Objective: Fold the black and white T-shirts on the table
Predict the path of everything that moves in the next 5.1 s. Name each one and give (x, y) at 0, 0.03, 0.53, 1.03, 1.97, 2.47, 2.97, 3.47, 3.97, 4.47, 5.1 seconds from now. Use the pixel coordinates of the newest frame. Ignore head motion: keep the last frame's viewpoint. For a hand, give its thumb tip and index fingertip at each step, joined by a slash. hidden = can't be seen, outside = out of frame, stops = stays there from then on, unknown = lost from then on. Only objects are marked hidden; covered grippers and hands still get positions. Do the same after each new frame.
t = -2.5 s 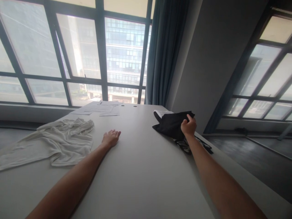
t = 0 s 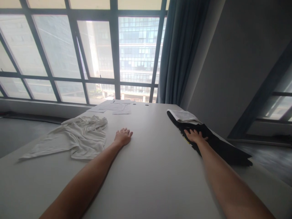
white T-shirt: (78, 137) (78, 137) (78, 135) (136, 154) (146, 149) (152, 144) (142, 136) (144, 134) (146, 141) (150, 149) (145, 140)
left hand: (132, 133)/(131, 132) (132, 133)/(131, 132) (110, 130)/(102, 129) unknown
right hand: (185, 128)/(189, 129) (186, 129)/(189, 129) (175, 126)/(175, 125) (153, 132)/(153, 129) (169, 128)/(169, 128) (174, 121)/(173, 120) (146, 133)/(148, 128) (160, 131)/(161, 129) (164, 157)/(158, 137) (166, 147)/(167, 140) (165, 123)/(168, 122)

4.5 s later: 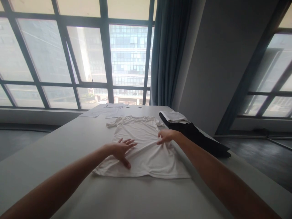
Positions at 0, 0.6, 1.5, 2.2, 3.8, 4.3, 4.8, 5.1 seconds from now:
left hand: (127, 171)/(137, 145) (122, 125)/(121, 125) (109, 124)/(106, 122) (110, 124)/(107, 123) unknown
right hand: (158, 146)/(159, 139) (157, 124)/(160, 122) (152, 107)/(152, 110) (136, 123)/(137, 121) (151, 126)/(150, 126) stops

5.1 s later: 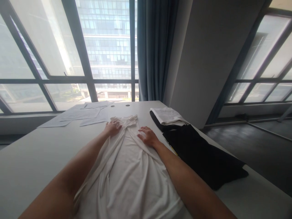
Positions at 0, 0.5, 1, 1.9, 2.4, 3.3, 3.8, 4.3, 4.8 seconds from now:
white T-shirt: (130, 165) (126, 166) (126, 149) (123, 161) (122, 157) (125, 160) (125, 162) (118, 167) (114, 195)
left hand: (122, 126)/(120, 123) (124, 139)/(122, 131) (119, 130)/(118, 128) (90, 171)/(92, 167) (125, 182)/(128, 176) (117, 182)/(116, 164) (101, 202)/(110, 187) (93, 188)/(93, 190) (81, 209)/(97, 193)
right hand: (138, 135)/(138, 131) (130, 143)/(131, 133) (131, 132)/(134, 126) (151, 160)/(150, 153) (132, 187)/(130, 176) (146, 174)/(146, 170) (157, 181)/(147, 174) (142, 166)/(145, 165) (145, 198)/(136, 174)

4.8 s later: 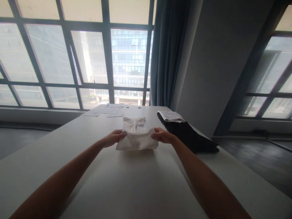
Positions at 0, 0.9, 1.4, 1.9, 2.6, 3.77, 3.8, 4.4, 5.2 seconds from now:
white T-shirt: (137, 136) (135, 136) (136, 136) (135, 132) (136, 129) (132, 138) (132, 138) (134, 138) (134, 136)
left hand: (127, 133)/(128, 136) (130, 133)/(130, 132) (133, 143)/(132, 136) (130, 142)/(129, 144) (126, 133)/(126, 134) (131, 133)/(126, 129) (131, 133)/(125, 128) (124, 130)/(123, 129) (123, 124)/(122, 124)
right hand: (151, 136)/(147, 133) (144, 135)/(142, 131) (140, 138)/(142, 133) (137, 145)/(138, 140) (146, 129)/(147, 131) (134, 132)/(137, 128) (134, 132)/(137, 128) (141, 130)/(147, 130) (145, 126)/(146, 125)

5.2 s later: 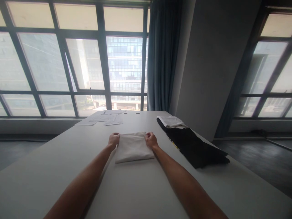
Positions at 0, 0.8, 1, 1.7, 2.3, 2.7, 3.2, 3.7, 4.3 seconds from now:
white T-shirt: (134, 148) (135, 150) (135, 150) (138, 150) (172, 134) (192, 144) stops
left hand: (121, 134)/(120, 134) (130, 144)/(129, 140) (130, 144)/(127, 139) (118, 140)/(118, 143) (120, 142)/(119, 144) (121, 143)/(120, 143) (127, 145)/(125, 140) (131, 148)/(127, 142) (128, 157)/(126, 151)
right hand: (146, 135)/(146, 134) (141, 140)/(141, 139) (142, 140)/(145, 137) (145, 141)/(147, 136) (172, 124)/(172, 119) (191, 131)/(191, 124) (139, 142)/(143, 137) (141, 144)/(144, 140) (141, 152)/(142, 147)

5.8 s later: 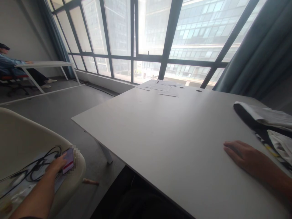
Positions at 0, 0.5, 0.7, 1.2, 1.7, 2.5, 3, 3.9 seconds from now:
white T-shirt: (283, 144) (283, 144) (278, 133) (267, 106) (196, 115) (203, 99) (191, 139) (203, 162)
left hand: (68, 160)/(70, 157) (57, 138)/(59, 137) (70, 113)/(71, 110) (196, 120)/(191, 113) (187, 115)/(182, 115) (183, 94)/(174, 100) (180, 133)/(179, 130) (196, 143)/(197, 132)

